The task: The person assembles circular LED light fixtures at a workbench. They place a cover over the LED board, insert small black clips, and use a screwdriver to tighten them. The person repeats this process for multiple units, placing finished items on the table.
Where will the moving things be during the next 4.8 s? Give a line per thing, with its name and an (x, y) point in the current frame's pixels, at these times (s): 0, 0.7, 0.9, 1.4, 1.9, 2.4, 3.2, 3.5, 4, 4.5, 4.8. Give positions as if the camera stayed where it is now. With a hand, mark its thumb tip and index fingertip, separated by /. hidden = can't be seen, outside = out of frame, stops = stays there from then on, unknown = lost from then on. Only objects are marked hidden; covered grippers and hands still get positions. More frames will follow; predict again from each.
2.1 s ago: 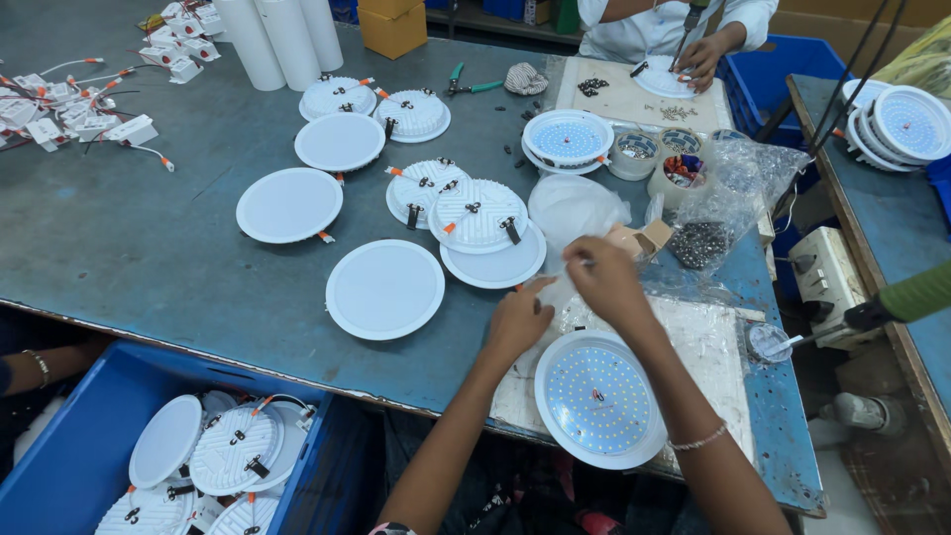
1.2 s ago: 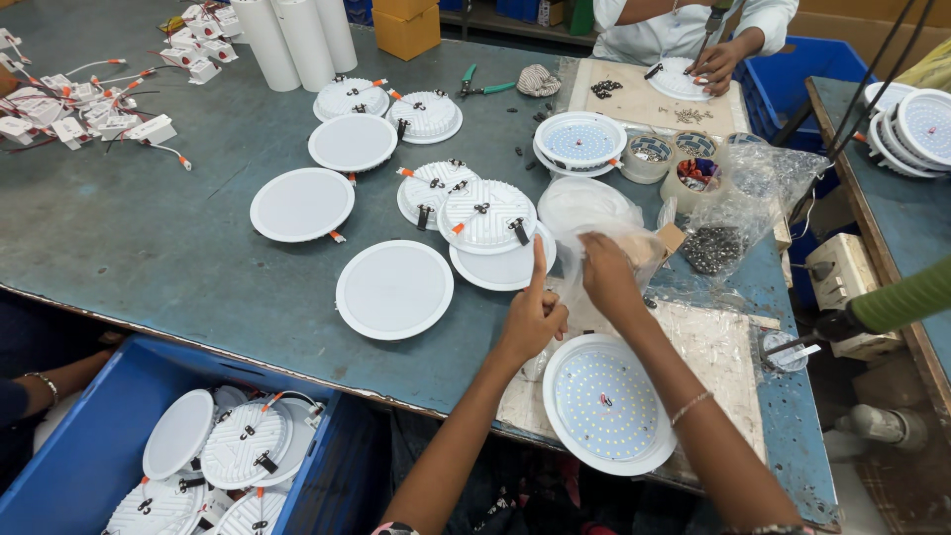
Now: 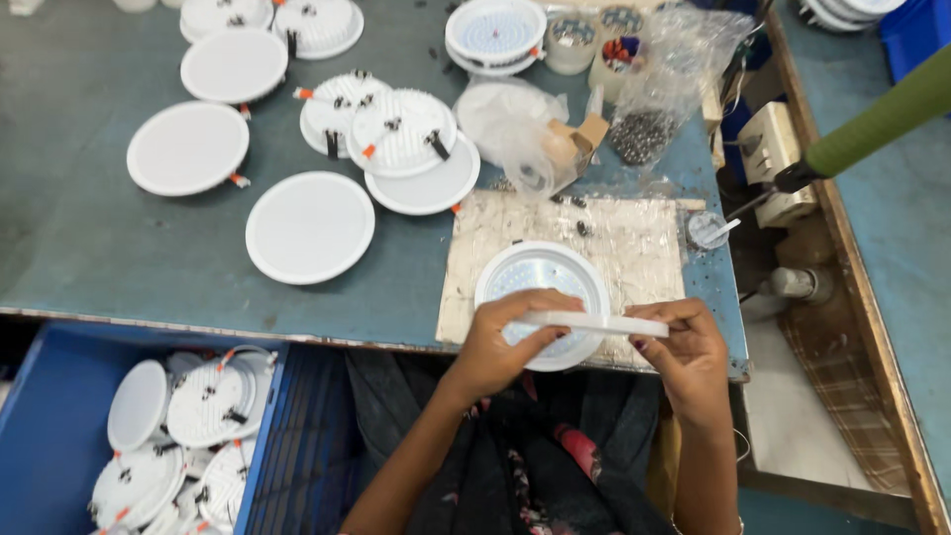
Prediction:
round white LED light housing: (542, 297) (543, 295) (557, 300) (570, 312) (568, 315) (559, 306) (557, 294) (536, 297) (543, 309) (575, 340) (575, 351)
round frosted diffuser cover: (591, 322) (717, 359) (665, 377) (569, 371) (566, 367) (557, 346) (562, 312) (539, 300) (545, 312) (576, 362) (577, 373)
left hand: (559, 338)/(567, 307) (521, 259)/(508, 255) (544, 278)/(508, 268) (537, 326)/(513, 323) (545, 331)/(513, 326) (558, 328)/(566, 286) (556, 318)/(561, 277) (505, 278)/(503, 245) (528, 303)/(511, 240) (569, 359)/(584, 298) (580, 375)/(596, 302)
right hand: (636, 341)/(652, 321) (776, 381)/(795, 371) (736, 413)/(737, 407) (618, 406)/(606, 394) (606, 404)/(591, 386) (591, 363)/(583, 339) (580, 319)/(607, 299) (569, 348)/(564, 319) (574, 361)/(567, 338) (586, 382)/(594, 330) (587, 370)/(592, 334)

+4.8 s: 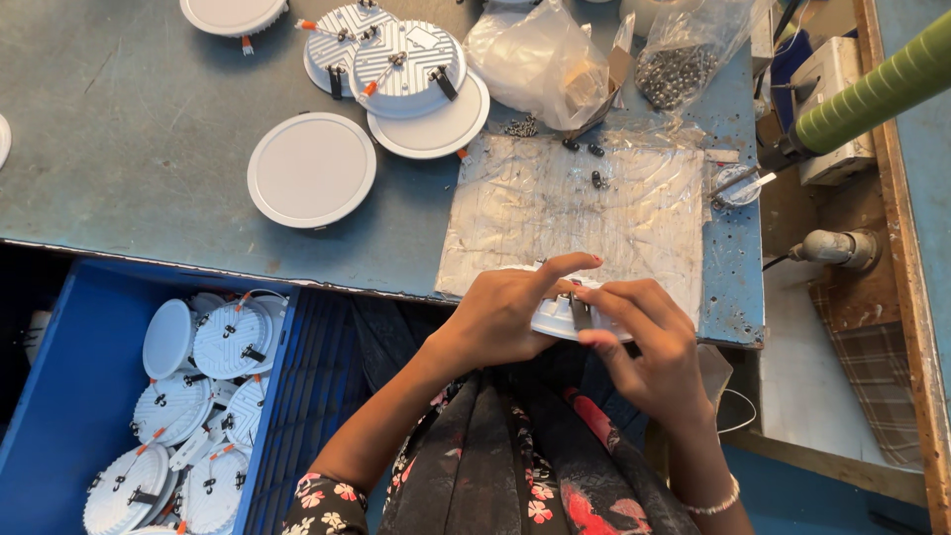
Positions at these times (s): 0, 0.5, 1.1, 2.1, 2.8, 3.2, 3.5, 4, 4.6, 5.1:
left hand: (575, 335)/(592, 259) (571, 333)/(579, 262) (556, 340)/(578, 294) (556, 326)/(577, 296) (570, 324)/(586, 297) (569, 326)/(585, 302) (568, 324)/(583, 295) stops
right hand: (579, 331)/(586, 293) (599, 269)/(595, 287) (583, 272)/(583, 295) (616, 190)/(615, 183) (598, 323)/(592, 312) (615, 328)/(590, 325) (607, 321)/(593, 310) (607, 316)/(607, 297) (636, 296)/(628, 281) (613, 306)/(601, 299)

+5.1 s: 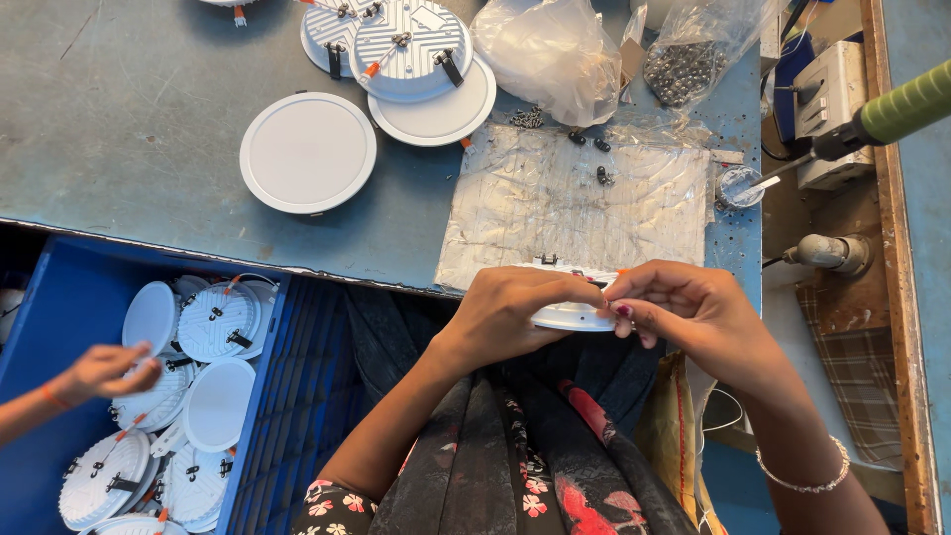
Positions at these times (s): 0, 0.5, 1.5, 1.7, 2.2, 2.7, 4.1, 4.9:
round white LED light housing: (576, 300) (576, 298) (590, 296) (590, 295) (589, 298) (592, 299) (557, 265) (577, 263)
round frosted diffuser cover: (575, 325) (579, 323) (598, 318) (598, 317) (597, 320) (597, 321) (562, 280) (577, 264)
green electric screwdriver: (901, 108) (901, 108) (901, 108) (908, 82) (900, 364) (831, 391) (902, 289) (880, 88)
left hand: (578, 325)/(596, 298) (595, 325)/(609, 300) (595, 322)/(615, 291) (592, 319)/(615, 291) (601, 322)/(618, 295) (601, 320)/(616, 292) (554, 291)/(531, 208) (534, 261)/(476, 211)
right hand: (626, 311)/(612, 302) (614, 317)/(629, 327) (896, 144)/(889, 123) outside/(945, 61) outside (866, 390)/(924, 377) outside (637, 288)/(650, 251)

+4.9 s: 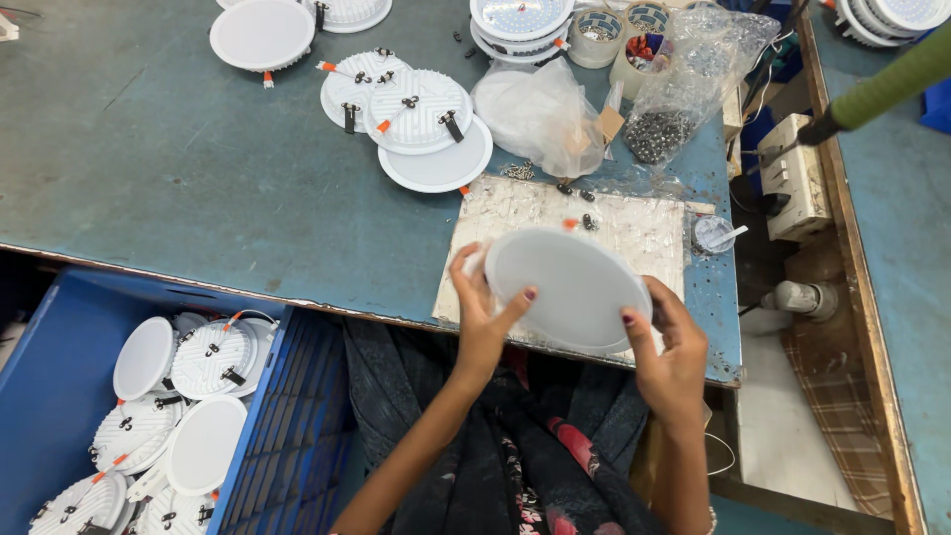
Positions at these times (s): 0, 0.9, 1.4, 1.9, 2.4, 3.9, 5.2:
round white LED light housing: (568, 288) (551, 330) (560, 325) (558, 321) (556, 318) (557, 319) (563, 321)
round frosted diffuser cover: (568, 290) (557, 367) (568, 355) (566, 349) (559, 343) (564, 341) (574, 342)
left hand: (529, 286)/(478, 241) (553, 354)/(563, 319) (553, 347)/(570, 322) (555, 341)/(570, 317) (558, 338)/(579, 310) stops
right hand: (622, 312)/(633, 280) (581, 311)/(579, 329) (587, 236)/(584, 233) (583, 231)/(581, 228) (599, 345)/(589, 343) (587, 336)/(588, 336) unknown

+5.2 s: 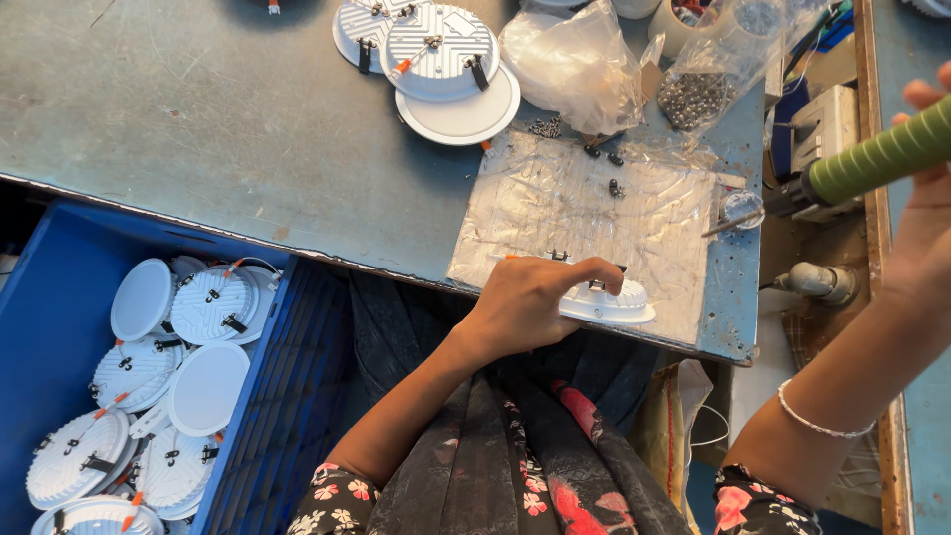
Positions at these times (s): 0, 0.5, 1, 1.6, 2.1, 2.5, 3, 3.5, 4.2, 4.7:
round white LED light housing: (590, 294) (580, 294) (582, 297) (584, 296) (590, 299) (593, 296) (573, 299) (364, 194) (263, 90) (263, 90)
round frosted diffuser cover: (600, 317) (596, 328) (597, 330) (599, 330) (600, 320) (602, 316) (580, 331) (364, 194) (263, 87) (263, 87)
green electric screwdriver: hidden (852, 361) (824, 353) (815, 350) (819, 359) (796, 356) (884, 335) (885, 267) (922, 102) (922, 102)
left hand: (582, 307)/(613, 279) (579, 319)/(610, 304) (581, 321)/(611, 307) (576, 319)/(610, 306) (610, 313)/(625, 288) (613, 303)/(626, 280) (570, 318)/(593, 280) (326, 201)/(309, 189) (360, 104)/(297, 73) outside

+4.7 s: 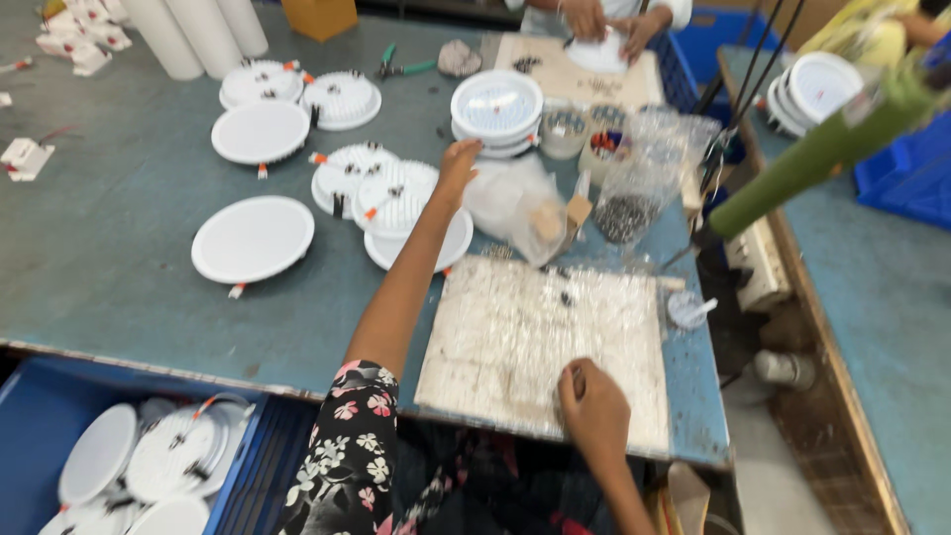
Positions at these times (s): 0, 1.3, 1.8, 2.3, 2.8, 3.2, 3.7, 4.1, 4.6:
round white LED light housing: (496, 101) (513, 358) (512, 371) (511, 364) (512, 364) (509, 365) (513, 365) (518, 364) (504, 363)
left hand: (478, 143)/(478, 145) (469, 324)/(459, 343) (453, 336)/(455, 352) (452, 329)/(451, 351) (451, 329)/(451, 353) (449, 331)/(454, 346) (453, 333)/(456, 352) (461, 333)/(466, 353) (468, 340)/(456, 340)
right hand: (565, 373)/(570, 376) (577, 373)/(579, 364) (571, 234)/(565, 224) (517, 221)/(558, 167) (507, 257)/(520, 232) (509, 228)/(510, 221) (496, 208)/(494, 201) (508, 192)/(508, 192) (670, 325)/(681, 289)

